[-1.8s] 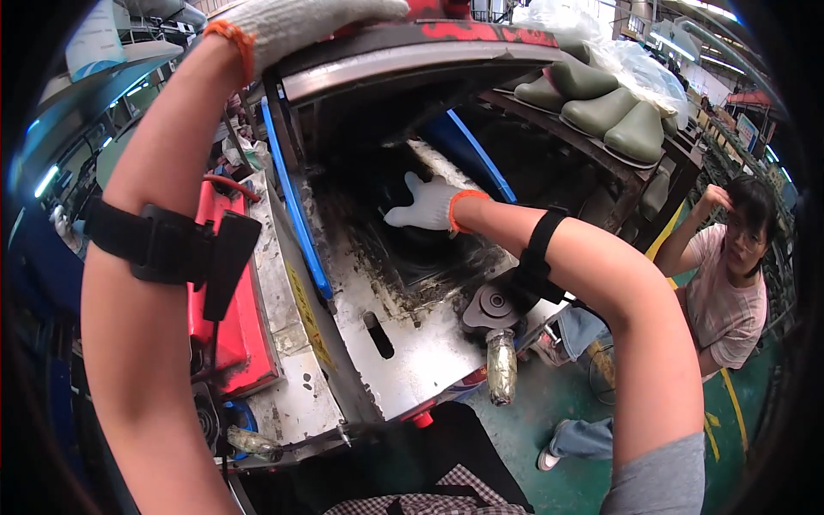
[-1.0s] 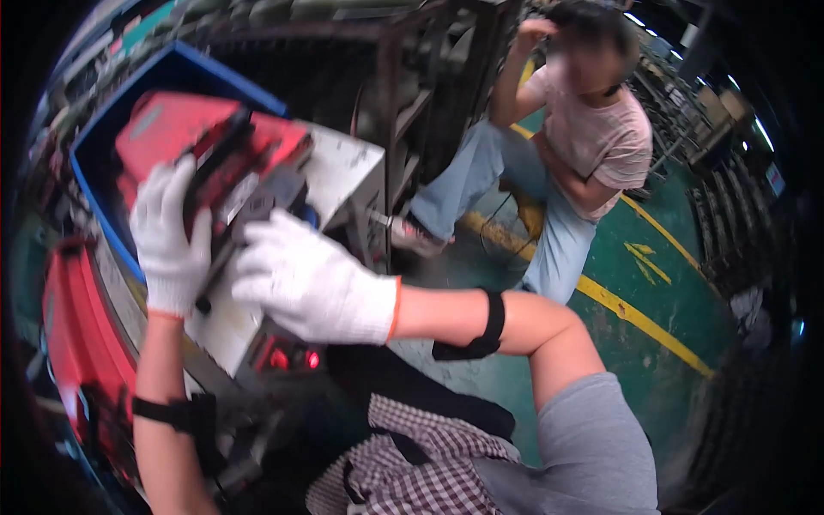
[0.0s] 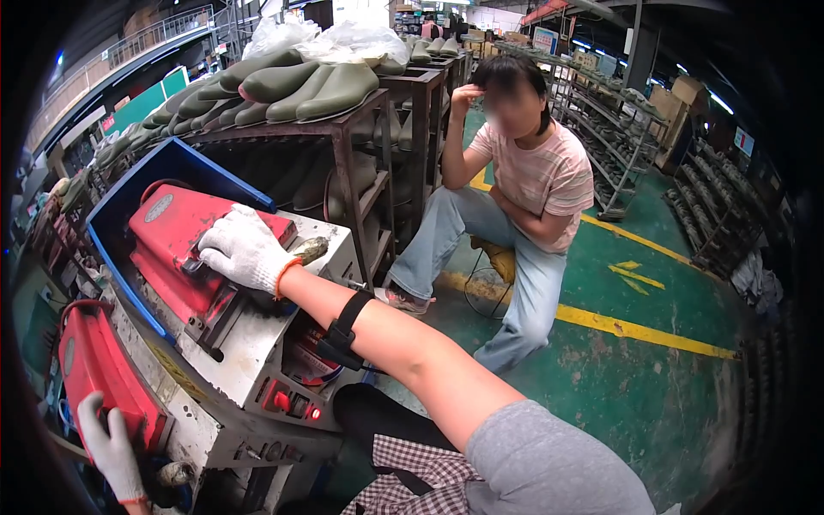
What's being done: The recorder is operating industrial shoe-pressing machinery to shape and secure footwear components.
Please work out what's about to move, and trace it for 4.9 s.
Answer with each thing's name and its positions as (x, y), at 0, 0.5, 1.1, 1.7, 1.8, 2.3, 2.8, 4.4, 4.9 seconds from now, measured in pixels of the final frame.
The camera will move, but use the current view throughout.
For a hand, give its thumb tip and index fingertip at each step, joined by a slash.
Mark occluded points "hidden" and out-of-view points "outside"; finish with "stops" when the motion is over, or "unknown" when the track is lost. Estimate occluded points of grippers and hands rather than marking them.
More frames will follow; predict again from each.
left hand: (108, 416)/(98, 399) (108, 421)/(107, 439) (121, 426)/(119, 439) (120, 424)/(118, 434) (123, 424)/(122, 434) (122, 422)/(119, 440) stops

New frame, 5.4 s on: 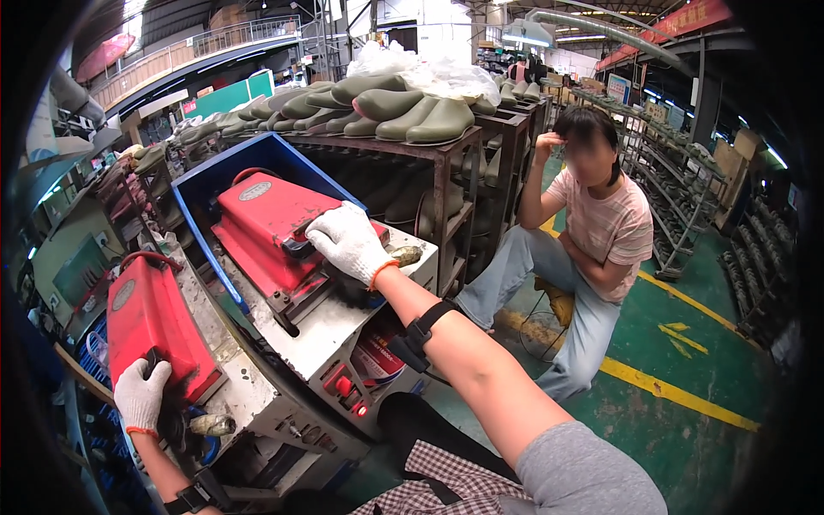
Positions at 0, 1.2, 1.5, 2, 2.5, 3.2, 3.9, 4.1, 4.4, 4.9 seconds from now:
right hand: (312, 238)/(314, 240) (297, 212)/(298, 214) (299, 238)/(309, 243) stops

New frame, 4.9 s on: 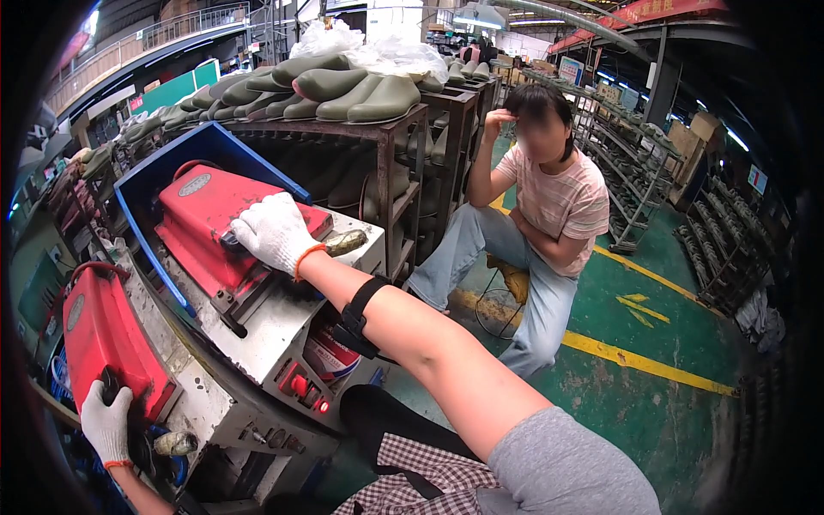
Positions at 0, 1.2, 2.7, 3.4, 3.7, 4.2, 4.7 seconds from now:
red press lid with black handle: (108, 341) (97, 352) (36, 319) stops
cam lock lever with taped handle: (167, 443) (164, 475) hidden (157, 491) stops
right hand: (239, 230)/(247, 234) outside/(153, 483) (96, 478)/(105, 467) (193, 391)/(179, 366) (190, 394)/(175, 372) (185, 414)/(163, 401) (157, 477)/(137, 468)

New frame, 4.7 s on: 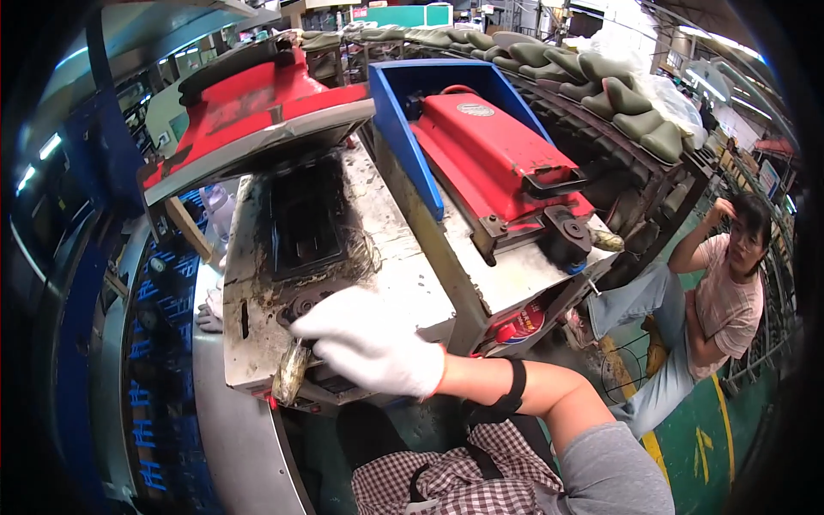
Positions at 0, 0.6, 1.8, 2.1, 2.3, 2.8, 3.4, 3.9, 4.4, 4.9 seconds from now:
red press lid with black handle: (251, 116) (251, 116) (297, 199) (303, 189) stops
cam lock lever with taped handle: (590, 236) (590, 236) (590, 236) (590, 236) (590, 236) (590, 236) (554, 225) (553, 225) stops
cam lock lever with taped handle: (295, 354) (295, 354) (295, 354) (299, 354) (308, 353) (354, 318) stops
left hand: outside (210, 356)/(236, 311) (286, 176)/(277, 165) (319, 255)/(304, 255) (313, 255)/(295, 256) (302, 243)/(285, 253) (280, 240)/(270, 243) stops
right hand: (322, 345)/(303, 325) (264, 321)/(268, 258) (360, 402)/(345, 384) (301, 392)/(267, 382) (308, 375)/(283, 384) (559, 239)/(557, 226) (560, 213)/(558, 224) (561, 208)/(558, 215) stops

